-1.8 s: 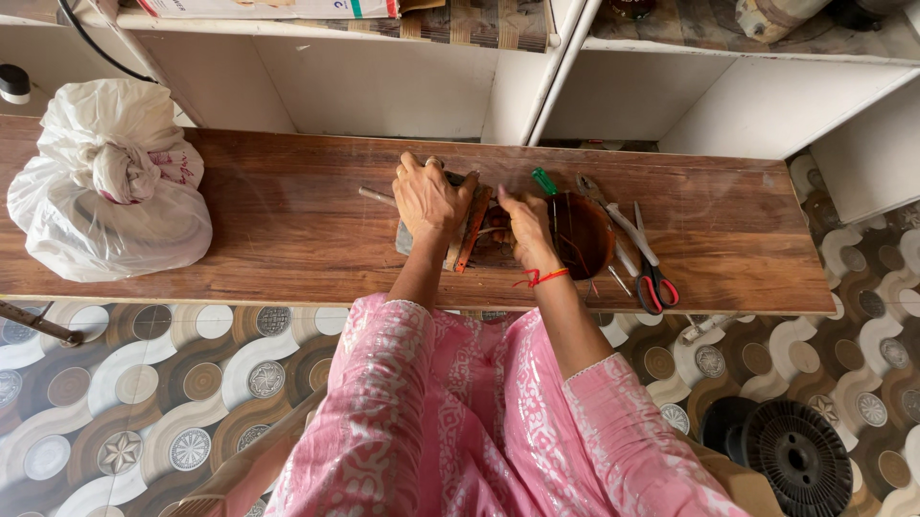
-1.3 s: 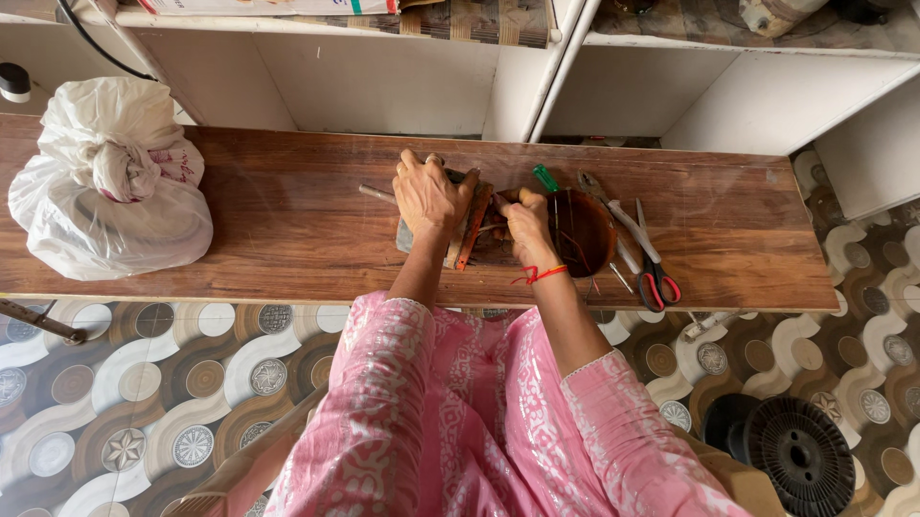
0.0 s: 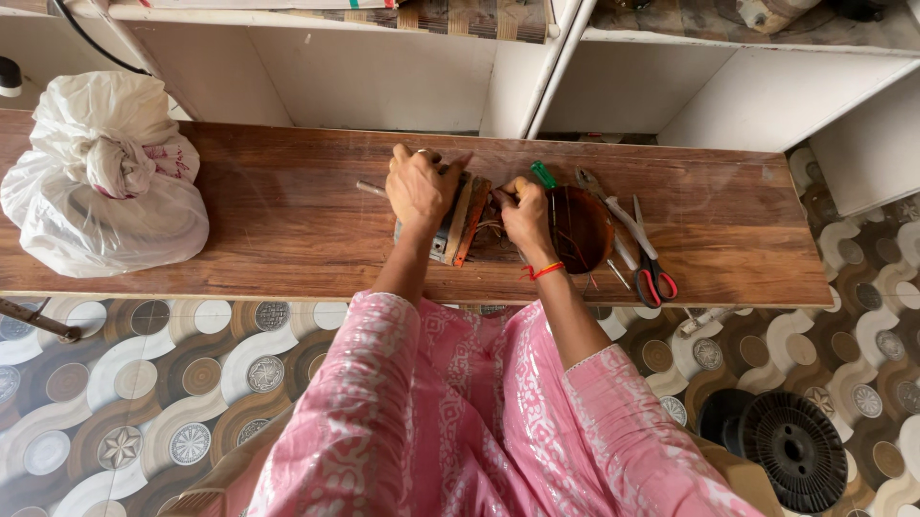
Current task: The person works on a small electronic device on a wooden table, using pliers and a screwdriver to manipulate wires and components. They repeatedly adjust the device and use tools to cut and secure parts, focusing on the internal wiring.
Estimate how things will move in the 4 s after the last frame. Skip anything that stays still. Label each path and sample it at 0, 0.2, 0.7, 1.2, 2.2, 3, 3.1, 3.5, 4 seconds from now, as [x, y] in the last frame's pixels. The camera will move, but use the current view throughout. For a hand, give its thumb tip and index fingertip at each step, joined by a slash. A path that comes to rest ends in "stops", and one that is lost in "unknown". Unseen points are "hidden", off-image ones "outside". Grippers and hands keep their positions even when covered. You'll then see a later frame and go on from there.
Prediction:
left hand: [471, 160]/[434, 167] [455, 154]/[427, 158] [447, 156]/[422, 177] [431, 160]/[417, 174] stops
right hand: [500, 196]/[502, 197] [494, 195]/[499, 194] [496, 192]/[504, 200] [499, 187]/[516, 203] [501, 199]/[508, 195] [497, 200]/[501, 197] [497, 191]/[503, 197] [501, 206]/[506, 201] [561, 190]/[566, 191]

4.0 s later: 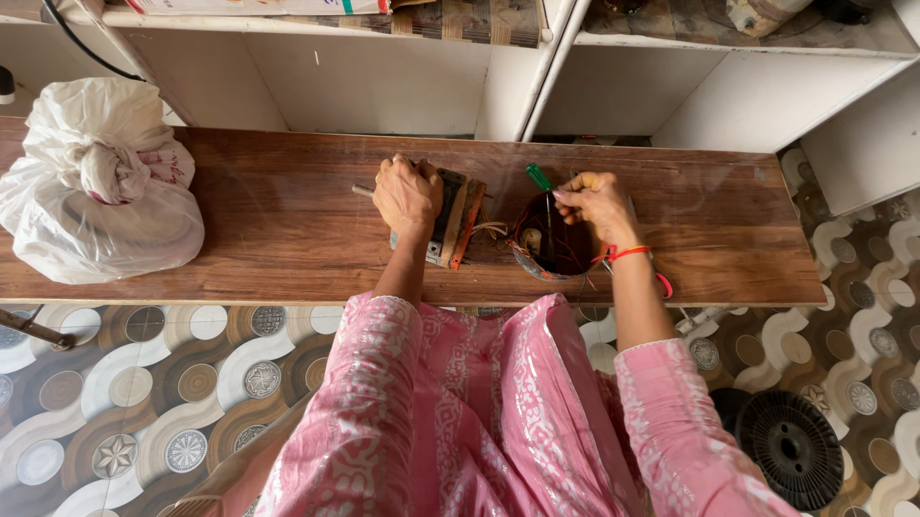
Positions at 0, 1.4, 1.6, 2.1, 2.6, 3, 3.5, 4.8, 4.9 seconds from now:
left hand: [423, 164]/[410, 178] [413, 170]/[407, 180] [410, 166]/[406, 178] [415, 156]/[407, 171] [414, 146]/[408, 159] [425, 142]/[417, 164] [424, 154]/[414, 179] [436, 167]/[411, 157] [436, 169]/[411, 158]
right hand: [555, 192]/[560, 192] [492, 195]/[493, 200] [492, 197]/[494, 202] [492, 184]/[509, 186] [457, 255]/[486, 165] [451, 262]/[471, 169] [461, 259]/[469, 164] [467, 168]/[463, 168] [465, 168]/[463, 169]

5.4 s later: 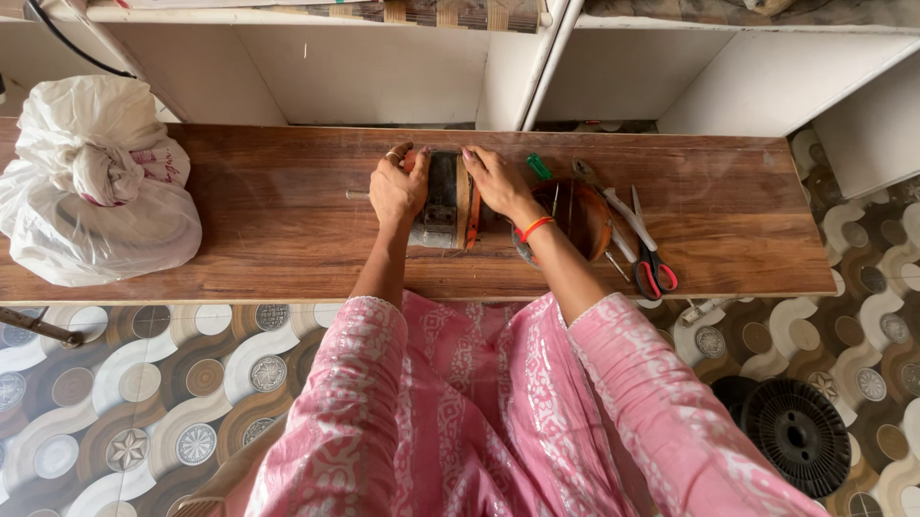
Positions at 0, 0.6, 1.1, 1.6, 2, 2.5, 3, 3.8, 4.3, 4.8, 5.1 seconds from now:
cream cylindrical capacitor with wires: [533, 224] [533, 224] [533, 224] [533, 224] [533, 224] [533, 224] [533, 224] [533, 224] [541, 222] [560, 198] [580, 202]
right hand: [470, 156]/[467, 160] [503, 211]/[502, 178] [490, 220]/[506, 200] [500, 215]/[504, 199] [508, 195]/[499, 181] [524, 192]/[514, 180] [516, 198]/[513, 188] [517, 191]/[511, 179] [541, 226]/[543, 208] [554, 192]/[553, 181] [563, 158]/[566, 156]

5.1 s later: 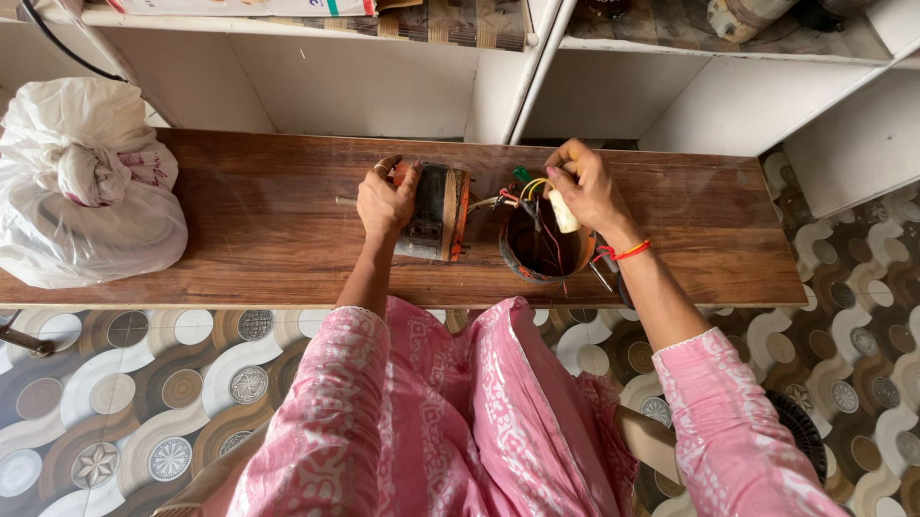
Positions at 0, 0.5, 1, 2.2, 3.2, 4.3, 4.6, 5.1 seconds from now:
cream cylindrical capacitor with wires: [563, 211] [575, 223] [571, 222] [532, 213] [543, 221] [489, 134] [501, 137] [516, 151]
left hand: [420, 160]/[397, 157] [421, 163]/[410, 165] [523, 192]/[505, 192] [509, 180]/[515, 161] [513, 198]/[514, 183] [497, 154]/[488, 150] [500, 167]/[494, 160] [511, 181]/[506, 178]
right hand: [547, 169]/[550, 168] [532, 204]/[546, 213] [536, 203]/[551, 213] [517, 211]/[520, 196] [528, 201]/[519, 185] [566, 222]/[573, 213] [555, 236]/[553, 201] [502, 202]/[535, 142]

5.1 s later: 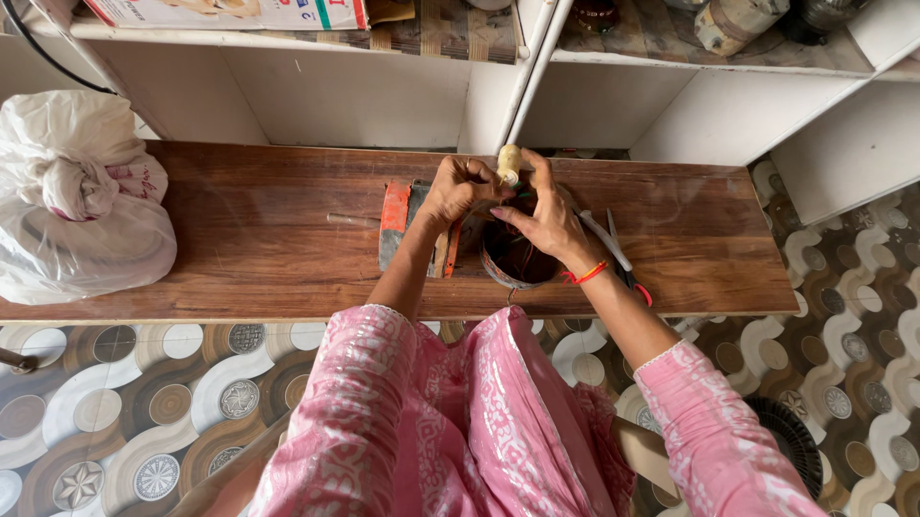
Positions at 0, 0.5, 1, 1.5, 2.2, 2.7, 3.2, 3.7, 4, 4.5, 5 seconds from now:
cream cylindrical capacitor with wires: [509, 164] [489, 181] [479, 206] [480, 205] [480, 206] [479, 214] [481, 219] [478, 220] [478, 221] [473, 225] [480, 221]
left hand: [504, 194]/[500, 190] [449, 174]/[437, 179] [464, 170]/[439, 186] [491, 219]/[471, 173] [487, 202]/[479, 182] [483, 213]/[483, 185] [487, 223]/[486, 193] [487, 232]/[481, 199] [474, 237]/[473, 185] [452, 181]/[420, 192] [457, 176]/[421, 195]
right hand: [495, 214]/[527, 155] [508, 202]/[504, 169] [509, 198]/[482, 192] [498, 184]/[487, 179] [476, 234]/[479, 230] [496, 233]/[484, 226] [489, 238]/[481, 228] [495, 216]/[489, 199] [474, 225]/[472, 215] [463, 224]/[478, 215] [473, 218]/[488, 207]

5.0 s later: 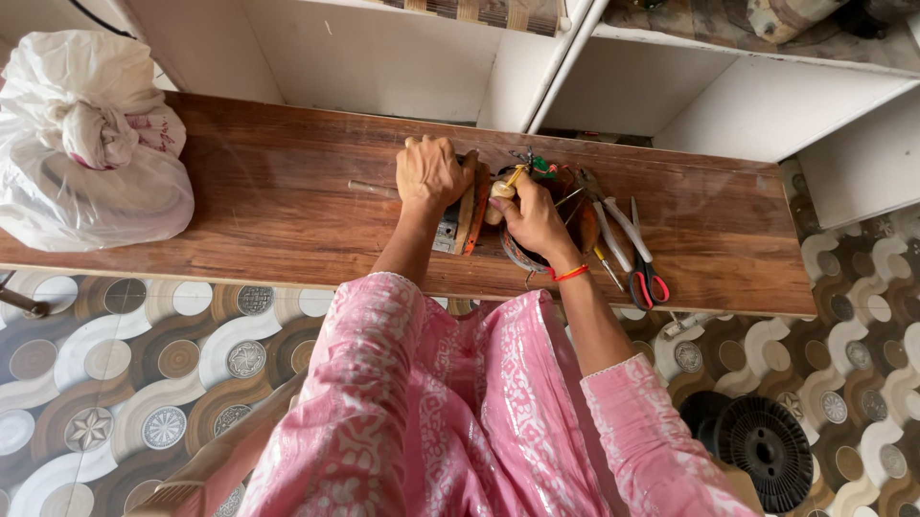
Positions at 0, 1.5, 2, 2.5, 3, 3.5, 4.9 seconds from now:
left hand: [478, 151]/[440, 169] [477, 149]/[444, 162] [475, 149]/[440, 168] [474, 148]/[440, 164] [475, 149]/[440, 167] [476, 151]/[439, 169] [514, 191]/[483, 171]
right hand: [492, 196]/[508, 186] [505, 212]/[499, 188] [491, 207]/[504, 188] [499, 214]/[508, 185] [507, 216]/[498, 187] [489, 224]/[500, 188] [499, 214]/[490, 199]

